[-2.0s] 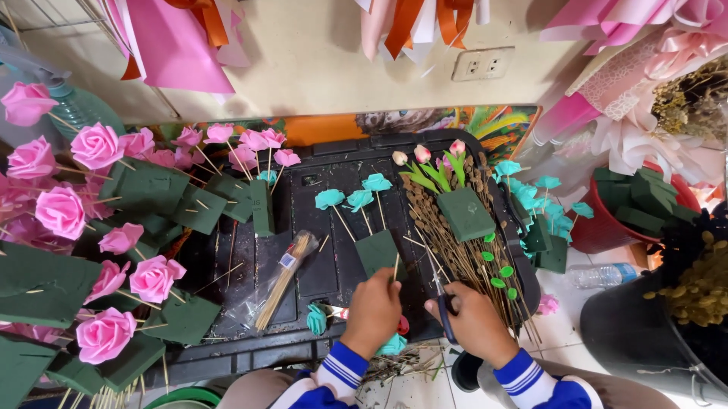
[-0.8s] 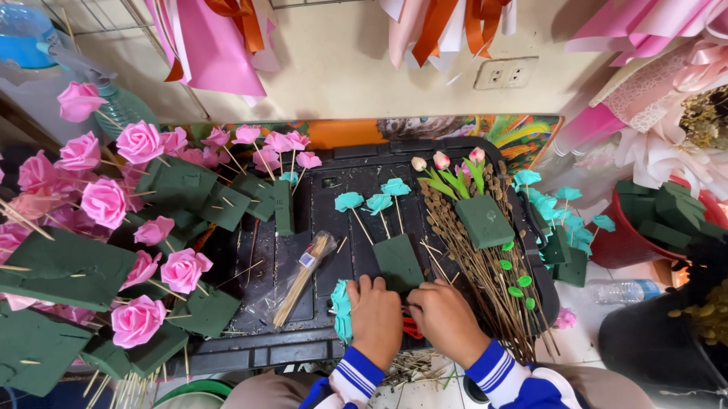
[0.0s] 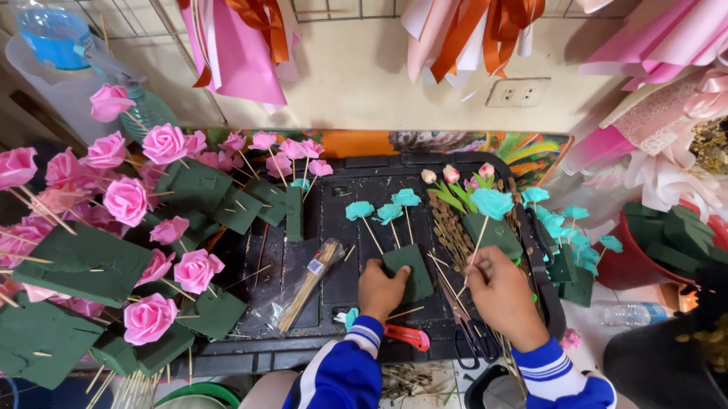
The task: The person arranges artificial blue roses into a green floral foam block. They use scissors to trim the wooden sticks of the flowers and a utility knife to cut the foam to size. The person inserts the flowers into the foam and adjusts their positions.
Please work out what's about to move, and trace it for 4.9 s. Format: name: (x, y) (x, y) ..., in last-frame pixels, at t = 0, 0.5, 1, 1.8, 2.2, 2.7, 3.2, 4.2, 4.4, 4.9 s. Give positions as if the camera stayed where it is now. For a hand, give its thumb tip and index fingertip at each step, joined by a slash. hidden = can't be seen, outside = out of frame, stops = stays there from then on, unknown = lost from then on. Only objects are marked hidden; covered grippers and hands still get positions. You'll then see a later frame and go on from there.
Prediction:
green foam block with blue roses: (408, 273) (424, 262) (416, 265) (417, 262) (418, 261) (419, 262) (418, 260) (414, 267) stops
blue rose on a wooden stick: (491, 203) (541, 201) (547, 250) (532, 280) (526, 281) (514, 277) (523, 288) (507, 272) (502, 274) (492, 272)
left hand: (408, 268)/(380, 261) (421, 268)/(410, 253) (407, 273)/(411, 257) (411, 270)/(410, 255) (411, 269)/(411, 254) (412, 269)/(409, 248) (412, 266)/(412, 245) (425, 271)/(421, 250) (432, 262)/(424, 236) (435, 265)/(431, 236)
right hand: (471, 272)/(470, 267) (496, 256)/(495, 250) (473, 264)/(471, 261) (465, 264)/(460, 264) (462, 263)/(454, 263) (456, 266)/(451, 263) (462, 264)/(454, 263) (455, 268)/(452, 254) (449, 267)/(442, 258) (453, 266)/(449, 267)

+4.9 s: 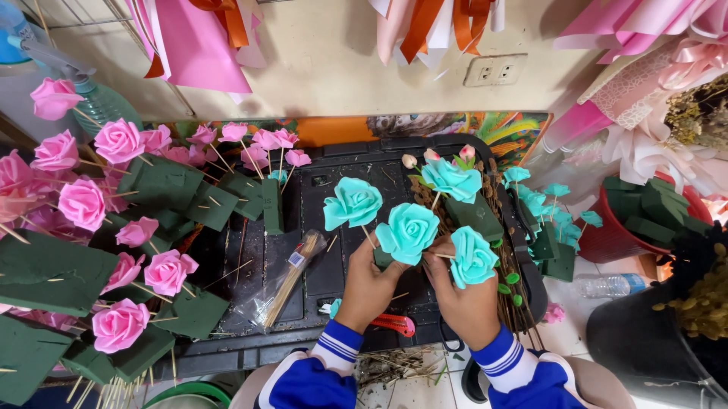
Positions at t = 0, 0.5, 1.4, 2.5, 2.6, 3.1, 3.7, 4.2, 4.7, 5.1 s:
green foam block with blue roses: (390, 257) (389, 260) (390, 257) (402, 274) (402, 271) (412, 269) (420, 256) (430, 255) (395, 265) (393, 274)
blue rose on a wooden stick: (472, 257) (462, 276) (459, 266) (449, 223) (445, 220) (462, 236) (476, 226) (484, 223) (438, 258) (439, 268)
blue rose on a wooden stick: (336, 308) hidden hidden hidden hidden hidden (333, 313) (352, 266) (342, 242) (353, 262)
left hand: (415, 252)/(411, 223) (408, 253)/(404, 235) (408, 253)/(406, 234) (409, 254)/(405, 250) (406, 252)/(402, 248) (381, 318)/(379, 262) (370, 307)/(373, 299) (362, 257)/(372, 252) (365, 256)/(373, 252) (363, 267)/(374, 262)
right hand: (433, 252)/(429, 253) (431, 264)/(431, 243) (427, 260)/(430, 251) (430, 254)/(430, 247) (432, 254)/(434, 238) (428, 274)/(435, 269) (435, 264)/(436, 256) (444, 258)/(444, 251) (407, 262)/(418, 245) (406, 271)/(415, 246)

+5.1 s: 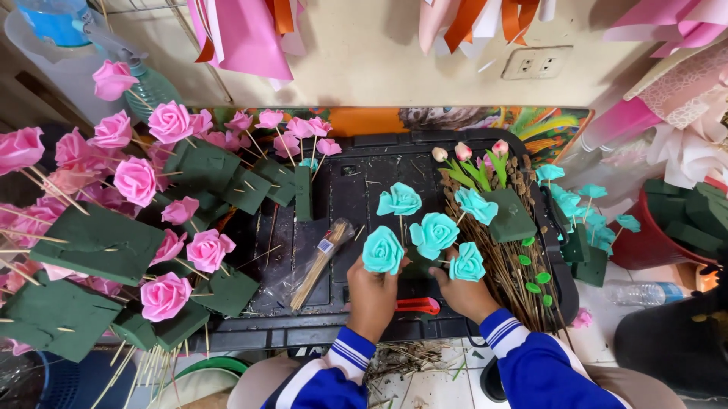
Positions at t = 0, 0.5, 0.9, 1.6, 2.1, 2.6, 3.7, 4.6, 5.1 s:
green foam block with blue roses: (419, 266) (419, 267) (420, 268) (424, 268) (427, 269) (430, 271) (430, 272) (430, 262) (418, 249)
blue rose on a wooden stick: (466, 262) (465, 265) (464, 265) (464, 265) (464, 266) (466, 268) (474, 224) (455, 193) (379, 128)
blue rose on a wooden stick: (382, 251) (387, 263) (393, 260) (398, 265) (403, 274) (406, 275) (402, 230) (385, 195) (352, 187)
left hand: (391, 256)/(403, 252) (397, 266)/(406, 255) (392, 267)/(407, 250) (395, 269)/(409, 262) (398, 275)/(410, 265) (403, 276)/(414, 268) (423, 259)/(414, 238) (421, 242)/(407, 228) (404, 234)/(427, 226)
right hand: (432, 264)/(442, 240) (431, 268)/(434, 241) (431, 269)/(435, 238) (431, 269)/(434, 236) (430, 270)/(434, 236) (430, 268)/(430, 241) (454, 253)/(455, 247) (443, 262)/(447, 236) (456, 276)/(451, 251)

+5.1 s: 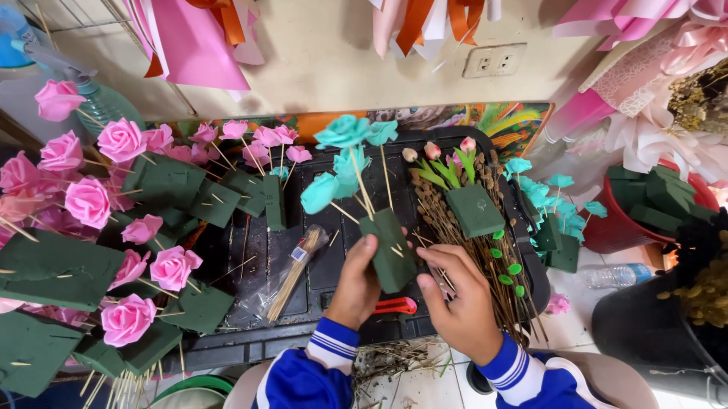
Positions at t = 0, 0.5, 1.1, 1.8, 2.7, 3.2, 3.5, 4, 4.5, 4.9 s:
green foam block with blue roses: (389, 250) (400, 259) (387, 245) (366, 232) (336, 231) (356, 228) (390, 240) (400, 235) (384, 250) (391, 250)
blue rose on a wooden stick: (342, 133) (366, 141) (309, 222) (336, 163) (304, 154) (319, 165) (361, 165) (392, 146) (383, 163) (423, 181)
blue rose on a wooden stick: (320, 193) (338, 190) (317, 196) (289, 220) (262, 185) (274, 203) (318, 192) (350, 185) (345, 167) (382, 166)
red utility knife: (389, 306) (389, 306) (389, 306) (389, 306) (394, 279) (422, 250) (431, 250) (442, 245) (441, 231) (423, 247)
left hand: (373, 237)/(398, 226) (385, 248)/(416, 235) (363, 238)/(401, 238) (367, 231)/(352, 217) (322, 218)/(326, 209) (335, 215)/(353, 205) (375, 228)/(384, 219) (390, 239)/(380, 207) (359, 225)/(376, 222) (375, 226)/(401, 229)
right hand: (423, 275)/(418, 251) (416, 282)/(409, 261) (414, 273)/(420, 250) (408, 297)/(402, 285) (430, 294)/(420, 288) (422, 270)/(429, 271) (415, 260)/(429, 276) (423, 258)/(427, 267) (442, 242)/(428, 243) (442, 250)/(435, 255)

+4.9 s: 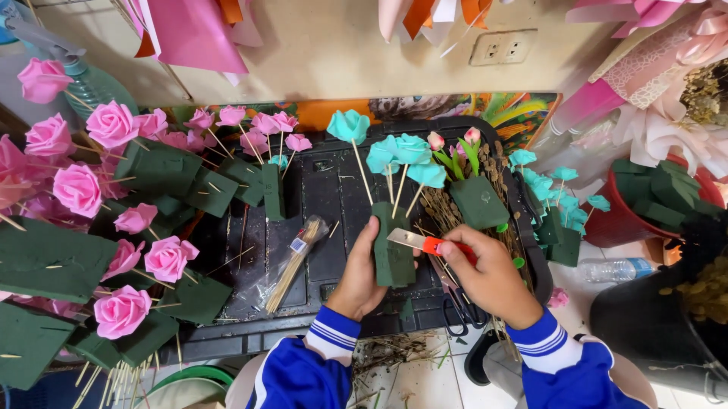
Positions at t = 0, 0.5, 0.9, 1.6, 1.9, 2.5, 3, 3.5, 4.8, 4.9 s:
green foam block with blue roses: (392, 244) (398, 249) (392, 247) (390, 246) (380, 232) (376, 249) stops
blue rose on a wooden stick: (427, 174) (450, 172) (451, 169) (446, 166) (408, 151) (372, 173) (383, 173) (385, 175) (377, 175) (377, 176)
blue rose on a wooden stick: (384, 157) (404, 151) (402, 148) (392, 147) (360, 137) (343, 190) (354, 189) (357, 192) stops
red utility knife: (430, 244) (427, 248) (426, 250) (422, 269) (425, 270) (422, 255) (418, 260) (419, 263) (418, 272) (419, 275)
left hand: (377, 220)/(403, 222) (373, 219)/(407, 223) (371, 216)/(406, 220) (368, 215)/(402, 218) (348, 206)/(385, 203) (367, 200)/(388, 224) (375, 194)/(389, 224) (373, 199)/(386, 230) (361, 202)/(382, 234) (363, 195)/(392, 228)
right hand: (446, 246)/(439, 250) (440, 246)/(440, 253) (443, 248)/(440, 255) (434, 261)/(433, 271) (438, 268)/(433, 274) (438, 256)/(434, 249) (435, 263)/(430, 257) (434, 265)/(431, 261) (433, 274)/(432, 273) (434, 276)/(435, 274)

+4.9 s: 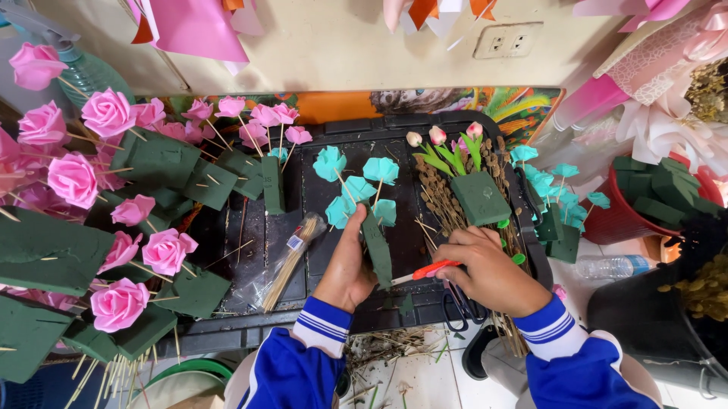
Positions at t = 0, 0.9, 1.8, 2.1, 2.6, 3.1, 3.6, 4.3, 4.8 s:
green foam block with blue roses: (377, 247) (389, 239) (392, 245) (392, 247) (394, 248) (392, 245) (390, 244) (390, 241) (389, 238)
blue rose on a wooden stick: (380, 170) (443, 159) (462, 172) (463, 173) (465, 176) (462, 172) (455, 165) (449, 161) (435, 153)
blue rose on a wooden stick: (356, 190) (377, 143) (391, 153) (392, 154) (396, 157) (391, 153) (383, 149) (383, 147) (373, 145)
red utility knife: (423, 272) (459, 228) (460, 227) (458, 229) (457, 233) (456, 250) (452, 244) (441, 262) (426, 263)
left hand: (366, 190)/(394, 223) (370, 207)/(404, 207) (375, 215)/(411, 216) (373, 216)/(411, 216) (375, 217)/(411, 218) (375, 212)/(410, 215) (373, 211)/(407, 211) (370, 209)/(405, 206) (366, 210)/(397, 206)
right hand: (436, 272)/(437, 270) (473, 237)/(465, 232) (474, 233)/(468, 228) (473, 236)/(464, 230) (474, 239)/(463, 234) (471, 251)/(462, 251) (470, 249)/(459, 245) (455, 265)/(445, 263) (443, 267)/(435, 264)

